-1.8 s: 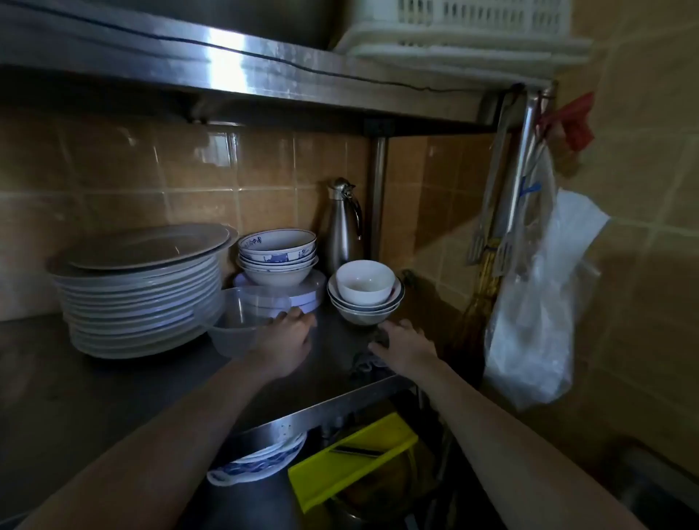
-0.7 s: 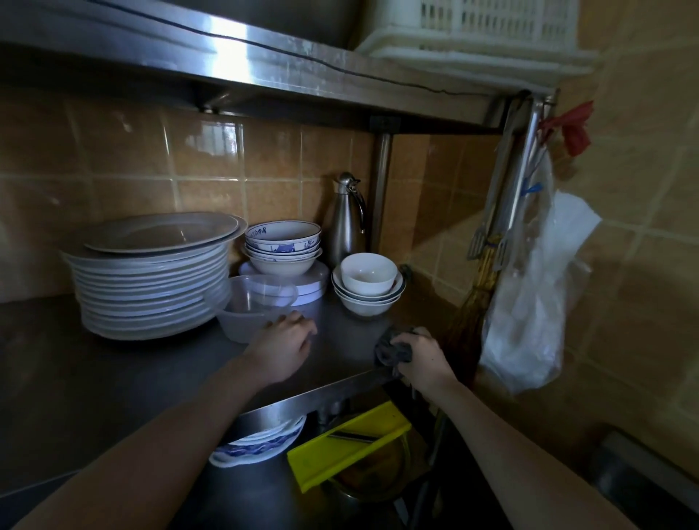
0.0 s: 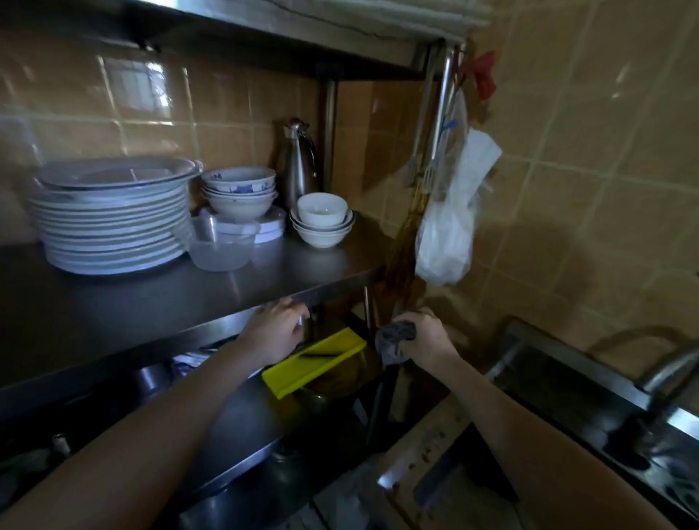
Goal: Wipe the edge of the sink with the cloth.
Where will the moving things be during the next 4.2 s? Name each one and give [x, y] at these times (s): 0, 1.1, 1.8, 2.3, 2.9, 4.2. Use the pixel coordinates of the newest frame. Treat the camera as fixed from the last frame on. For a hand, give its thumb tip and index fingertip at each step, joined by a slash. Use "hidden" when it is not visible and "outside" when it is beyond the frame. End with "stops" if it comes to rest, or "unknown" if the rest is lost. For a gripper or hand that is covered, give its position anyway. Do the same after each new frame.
dark gray cloth: [394, 340] [415, 493] [401, 488] [418, 462] [413, 466] [464, 410]
left hand: [300, 322]/[306, 313] [358, 475]/[361, 458] [352, 490]/[358, 469] [354, 482]/[361, 466] [368, 467]/[373, 450] [412, 423]/[411, 409]
right hand: [409, 342]/[394, 329] [420, 508]/[407, 481] [406, 521]/[394, 488] [416, 473]/[412, 450] [416, 476]/[417, 448] [465, 416]/[464, 400]

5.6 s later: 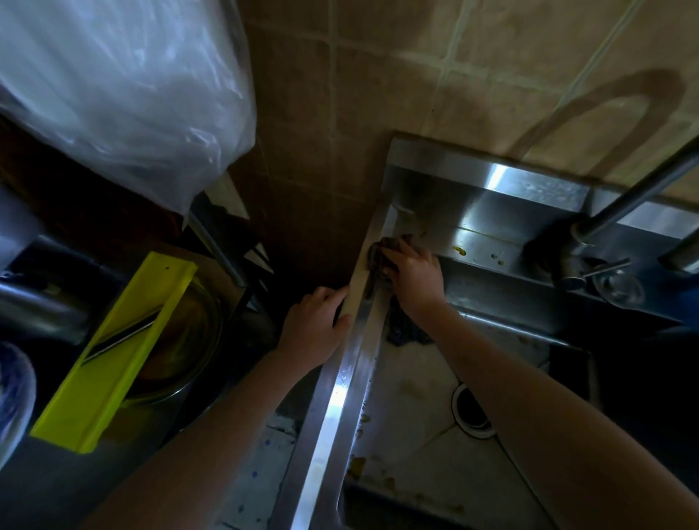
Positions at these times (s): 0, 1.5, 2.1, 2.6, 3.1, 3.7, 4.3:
dark gray cloth: [384, 256] [415, 244] [484, 258] [428, 246] [390, 290] [357, 403] [335, 493]
left hand: [350, 311]/[349, 283] [379, 291]/[385, 263] [378, 291]/[382, 264] [351, 305]/[355, 280] [339, 334]/[344, 310] [314, 423]/[317, 381] outside/[289, 481]
right hand: [387, 268]/[382, 248] [412, 254]/[409, 235] [484, 271]/[484, 251] [429, 256]/[430, 237] [393, 301]/[389, 282] [365, 417]/[354, 390] [351, 510]/[332, 477]

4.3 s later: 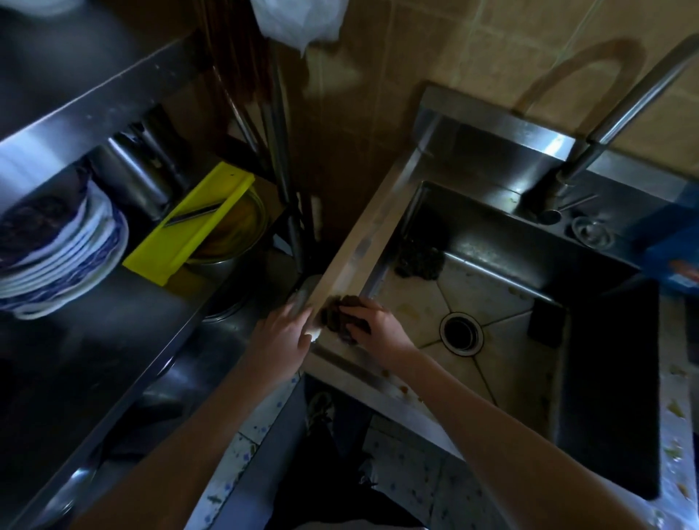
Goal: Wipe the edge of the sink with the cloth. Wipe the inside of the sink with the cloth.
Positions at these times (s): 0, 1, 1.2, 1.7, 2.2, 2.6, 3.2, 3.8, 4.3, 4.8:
dark gray cloth: [342, 317] [430, 387] [462, 401] [373, 361] [457, 408] [449, 404] [464, 410] [592, 479] [561, 466] [680, 526]
left hand: [309, 329]/[311, 303] [343, 358]/[345, 330] [355, 360]/[358, 333] [335, 345]/[346, 318] [361, 355]/[371, 332] [367, 364]/[379, 343] [383, 370]/[394, 354] [444, 411]/[454, 388] [490, 445]/[496, 409] [538, 462]/[538, 427]
right hand: [352, 327]/[341, 308] [441, 400]/[424, 383] [468, 414]/[454, 392] [377, 380]/[361, 361] [453, 435]/[443, 410] [438, 424]/[444, 411] [452, 428]/[455, 398] [575, 505]/[574, 468] [541, 484]/[545, 466] outside

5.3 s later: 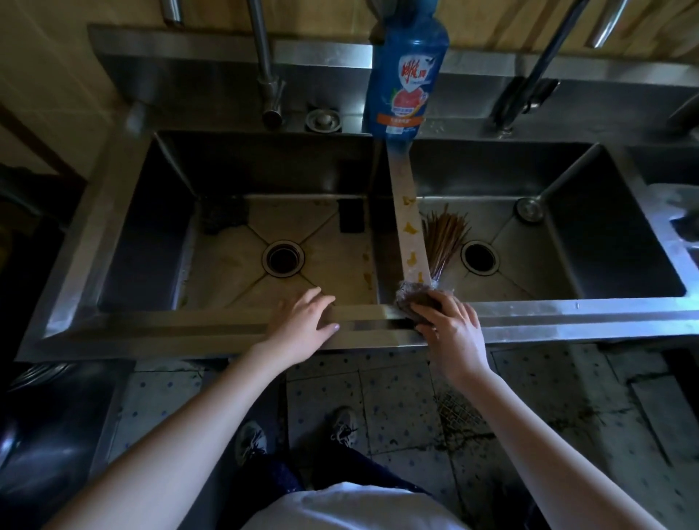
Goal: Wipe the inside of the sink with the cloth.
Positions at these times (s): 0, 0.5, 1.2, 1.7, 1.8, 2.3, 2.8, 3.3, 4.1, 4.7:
dark gray cloth: [417, 299] [416, 300] [417, 262] [405, 234] [404, 225] [399, 190] [395, 155] [396, 161] [409, 255] [409, 305]
left hand: [338, 323]/[333, 294] [352, 325]/[351, 299] [368, 308]/[355, 285] [387, 306]/[366, 293] [383, 303]/[362, 292] [372, 268]/[357, 255] [398, 242]/[379, 229] [390, 252]/[374, 236] [365, 281]/[353, 270] [336, 308]/[331, 296]
right hand: [422, 329]/[416, 306] [414, 316]/[413, 297] [415, 271]/[407, 256] [413, 243]/[403, 229] [411, 235]/[402, 220] [406, 198]/[397, 185] [398, 163]/[391, 152] [402, 169]/[393, 159] [415, 266]/[408, 253] [425, 315]/[413, 304]

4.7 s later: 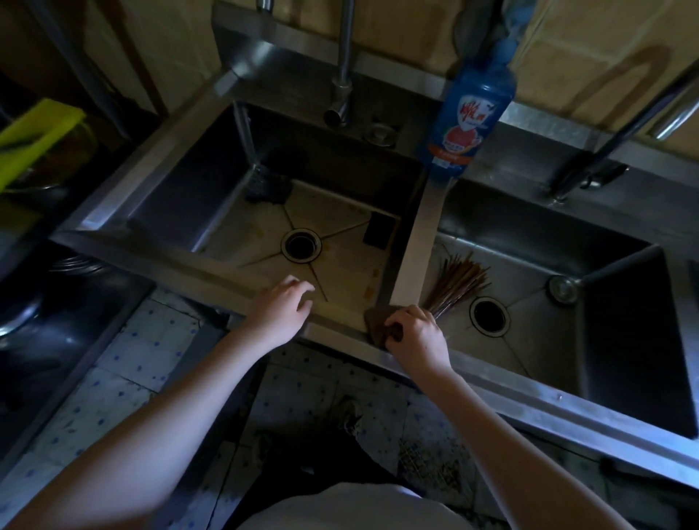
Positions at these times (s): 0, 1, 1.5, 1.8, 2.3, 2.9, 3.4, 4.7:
dark gray cloth: [383, 325] [267, 287] [275, 288] [305, 299] [214, 268] [157, 240] [160, 225] [206, 163]
left hand: [312, 298]/[313, 287] [201, 299]/[206, 287] [201, 286]/[208, 278] [187, 289]/[197, 281] [142, 271]/[149, 260] [107, 233]/[117, 231] [129, 197]/[137, 189] [143, 155]/[157, 143]
right hand: [394, 340]/[387, 325] [274, 300]/[270, 286] [282, 301]/[280, 289] [310, 313]/[309, 301] [220, 279]/[220, 270] [165, 249]/[158, 243] [165, 234]/[162, 227] [203, 153]/[212, 155]

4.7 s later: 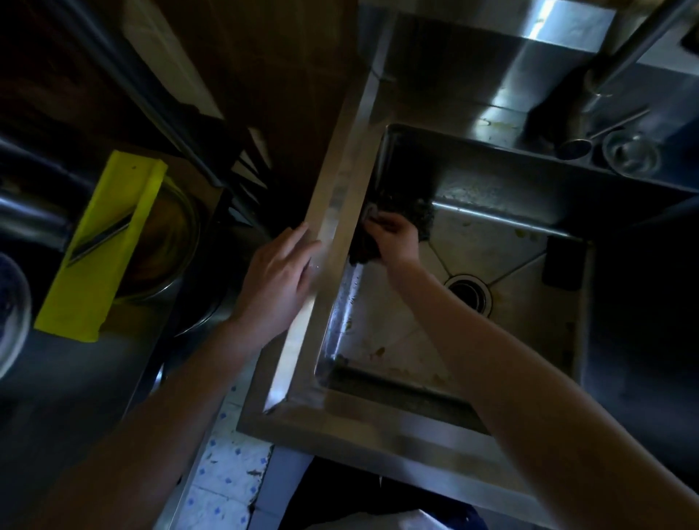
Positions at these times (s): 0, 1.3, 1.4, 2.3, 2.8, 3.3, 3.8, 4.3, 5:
dark gray cloth: [366, 237] [379, 194] [384, 174] [348, 308] [383, 183] [336, 351] [371, 222] [336, 349] [362, 245]
left hand: [310, 269]/[321, 243] [312, 268]/[326, 238] [313, 268]/[327, 238] [318, 267]/[329, 234] [316, 264]/[328, 238] [318, 266]/[329, 237] [320, 261]/[329, 237] [317, 266]/[329, 238] [302, 283]/[319, 247]
right hand: [363, 227]/[369, 221] [373, 190]/[375, 181] [379, 169]/[383, 160] [342, 300]/[347, 289] [379, 174]/[381, 165] [334, 345]/[335, 333] [369, 221]/[370, 211] [340, 334]/[341, 329] [362, 244]/[362, 230]

